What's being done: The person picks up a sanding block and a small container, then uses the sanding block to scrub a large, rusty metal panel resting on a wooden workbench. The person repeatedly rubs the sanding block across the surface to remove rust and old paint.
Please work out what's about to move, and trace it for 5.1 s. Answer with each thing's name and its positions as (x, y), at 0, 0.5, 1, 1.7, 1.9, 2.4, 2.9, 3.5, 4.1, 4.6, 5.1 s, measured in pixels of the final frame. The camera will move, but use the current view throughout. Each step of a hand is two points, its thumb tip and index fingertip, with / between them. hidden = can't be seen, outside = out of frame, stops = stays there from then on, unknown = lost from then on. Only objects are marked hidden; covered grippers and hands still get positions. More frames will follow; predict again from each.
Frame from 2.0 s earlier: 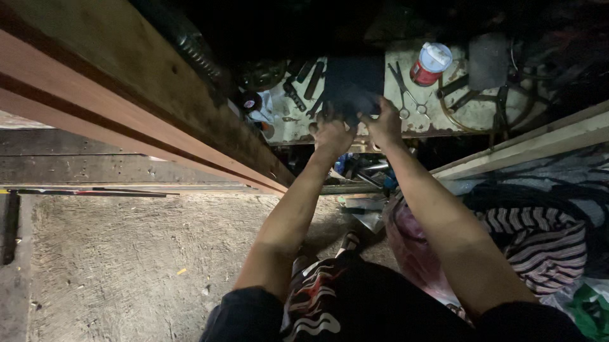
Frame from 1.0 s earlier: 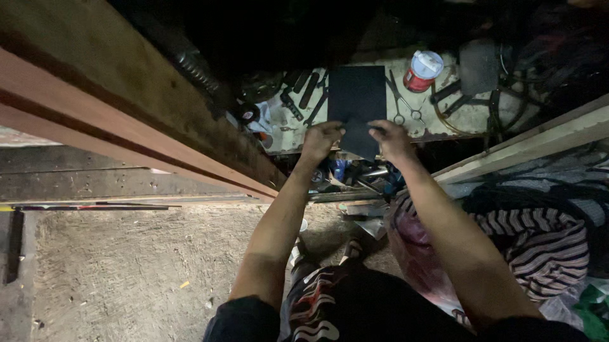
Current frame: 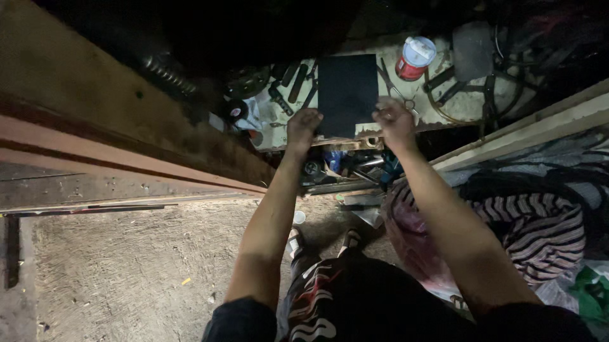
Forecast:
small dark sandpaper piece: (337, 123) (333, 112) (335, 118) (312, 171) (304, 197) (276, 235) (233, 264) (184, 254) (135, 234) (143, 213) (133, 210)
small red can with pale blue lid: (415, 58) (411, 67) (408, 73) (342, 176) (325, 209) (284, 249) (229, 299) (167, 281) (108, 231) (98, 219) (121, 211)
left hand: (322, 115)/(318, 110) (312, 111)/(312, 109) (313, 117)/(314, 117) (289, 176)/(288, 177) (277, 207)/(277, 205) (245, 248)/(246, 243) (197, 283)/(199, 281) (144, 283)/(149, 272) (92, 254)/(100, 246) (102, 227)/(108, 219) (94, 217)/(97, 209)
right hand: (374, 115)/(380, 98) (396, 81)/(422, 57) (400, 84)/(422, 58) (348, 177)/(360, 154) (335, 210)/(345, 188) (298, 248)/(303, 228) (246, 295)/(246, 275) (180, 284)/(176, 263) (115, 242)/(106, 220) (95, 231)/(90, 207) (112, 222)/(109, 199)

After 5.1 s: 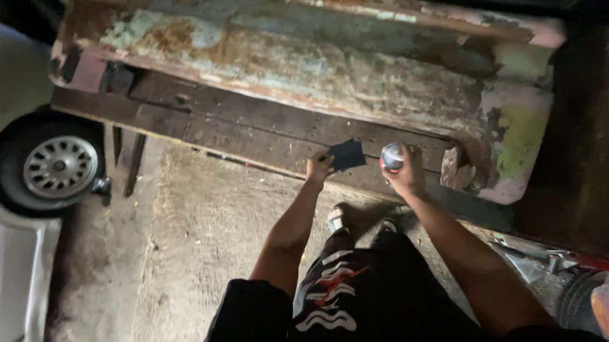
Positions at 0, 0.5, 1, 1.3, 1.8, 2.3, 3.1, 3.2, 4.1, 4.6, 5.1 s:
small dark sandpaper piece: (346, 155) (350, 158) (357, 160) (403, 165) stops
small red can with pale blue lid: (392, 158) (393, 156) (395, 164) (415, 162) (463, 163) stops
worn gray-green sanding pad: hidden hidden hidden hidden hidden hidden (571, 120) (548, 125) (463, 136) (472, 120) (461, 127)
left hand: (335, 154)/(331, 146) (340, 154)/(336, 143) (350, 166)/(345, 145) (393, 168)/(395, 149) (494, 157)/(501, 138) (504, 154)/(503, 127) (498, 146)/(501, 112) (493, 141)/(503, 112) (442, 139)/(435, 136) (446, 114)/(441, 111) (440, 113)/(445, 107)
right hand: (382, 167)/(399, 143) (383, 169)/(399, 145) (382, 177)/(403, 151) (442, 198)/(443, 191) (543, 156)/(548, 148) (541, 131)/(544, 125) (588, 170)/(575, 149) (577, 181)/(558, 157) (490, 138)/(496, 134) (496, 123)/(493, 118) (489, 130)/(489, 120)

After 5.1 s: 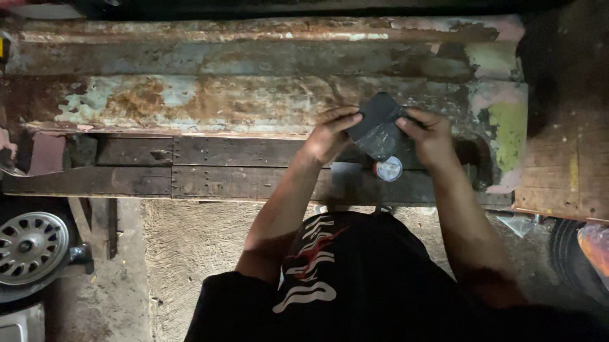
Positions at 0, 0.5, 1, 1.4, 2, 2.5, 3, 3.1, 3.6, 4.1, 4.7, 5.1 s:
worn gray-green sanding pad: (378, 125) (385, 125) (395, 113) (395, 122) (394, 97) (404, 80) (396, 74) (366, 81) (352, 107) (377, 92) (353, 103) (395, 74)
left hand: (355, 117)/(359, 110) (360, 119)/(365, 110) (369, 110)/(369, 105) (367, 119)/(366, 118) (340, 112)/(341, 100) (301, 99)/(295, 81) (307, 100)/(296, 82) (307, 100)/(296, 81) (305, 97)/(294, 80) (308, 103)/(301, 83) (312, 103)/(304, 82) (309, 103)/(305, 79)
right hand: (401, 123)/(400, 114) (413, 116)/(406, 108) (401, 121)/(403, 105) (409, 120)/(407, 112) (391, 108)/(397, 98) (403, 89)/(402, 78) (385, 85)/(389, 79) (368, 98)/(368, 75) (357, 110)/(356, 91) (371, 109)/(368, 91) (358, 117)/(353, 93) (376, 81)/(385, 92)

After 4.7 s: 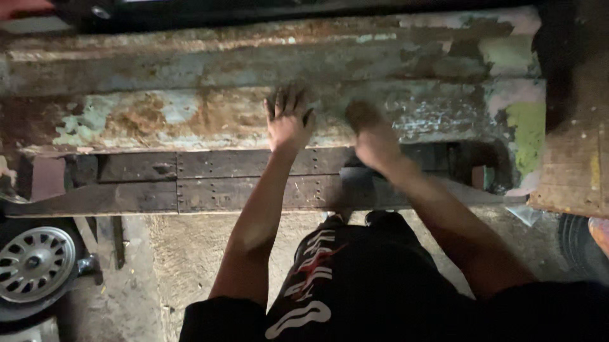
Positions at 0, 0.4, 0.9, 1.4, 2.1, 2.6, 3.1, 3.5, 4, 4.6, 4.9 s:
worn gray-green sanding pad: (356, 114) (400, 80) (395, 77) (388, 63) (304, 120) (337, 98) (360, 97) (346, 118) (359, 124) (357, 101) (351, 135)
left hand: (313, 114)/(304, 93) (310, 115)/(305, 90) (307, 117)/(300, 91) (309, 118)/(301, 92) (266, 103)/(254, 80) (266, 103)/(253, 78) (267, 103)/(255, 80) (266, 102)/(255, 80) (270, 105)/(256, 81) (304, 120)/(303, 96) (302, 121)/(302, 96)
right hand: (363, 128)/(356, 103) (381, 88)/(390, 99) (378, 85)/(385, 93) (378, 70)/(384, 81) (322, 128)/(304, 111) (335, 120)/(339, 103) (348, 108)/(350, 97) (357, 144)/(351, 115) (358, 147)/(361, 121) (352, 121)/(356, 93) (361, 160)/(357, 130)

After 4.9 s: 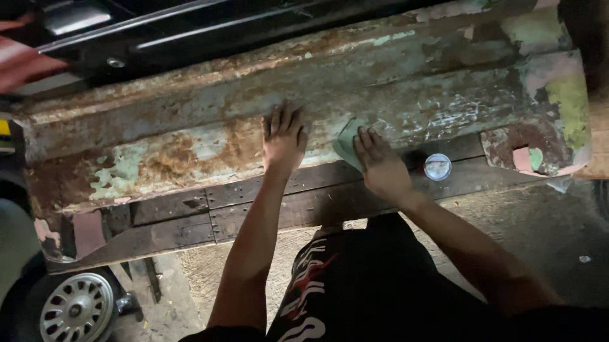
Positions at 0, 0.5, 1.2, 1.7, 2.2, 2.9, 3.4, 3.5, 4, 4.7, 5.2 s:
worn gray-green sanding pad: (352, 141) (351, 140) (375, 95) (363, 95) (367, 93) (362, 132) (370, 138) (370, 113) (364, 108) (343, 109) (356, 114)
left hand: (303, 133)/(300, 110) (304, 132)/(300, 109) (309, 134)/(304, 111) (309, 134)/(306, 110) (310, 133)/(307, 108) (312, 133)/(309, 108) (313, 134)/(311, 110) (310, 134)/(309, 110) (293, 139)/(292, 115) (291, 135)/(289, 113) (293, 130)/(283, 111)
right hand: (365, 163)/(357, 135) (364, 167)/(357, 135) (366, 116)/(376, 92) (357, 118)/(368, 91) (360, 110)/(372, 85) (361, 159)/(367, 132) (373, 166)/(374, 137) (367, 133)/(375, 109) (357, 127)/(358, 108) (348, 127)/(349, 102) (352, 131)/(355, 109)

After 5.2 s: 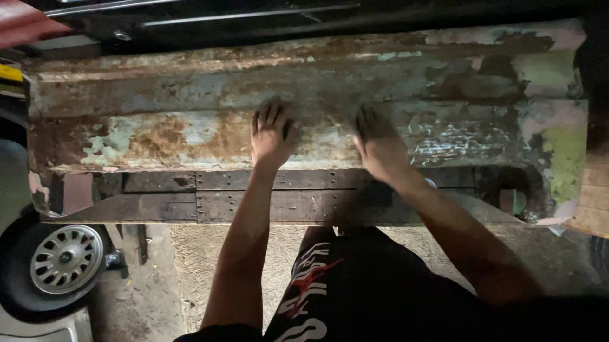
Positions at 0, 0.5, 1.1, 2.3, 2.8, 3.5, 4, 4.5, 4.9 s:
worn gray-green sanding pad: (362, 120) (371, 109) (383, 106) (448, 77) (466, 68) (433, 84) (446, 82) (468, 86) (478, 64)
left hand: (296, 126)/(289, 106) (297, 126)/(289, 105) (294, 121)/(287, 102) (339, 119)/(334, 97) (338, 119)/(334, 97) stops
right hand: (354, 137)/(361, 115) (365, 128)/(373, 108) (371, 118)/(386, 98) (429, 91)/(437, 106) (451, 79)/(457, 91) (427, 96)/(434, 98) (441, 106)/(448, 112) (461, 101)/(470, 91) (465, 85)/(473, 91)

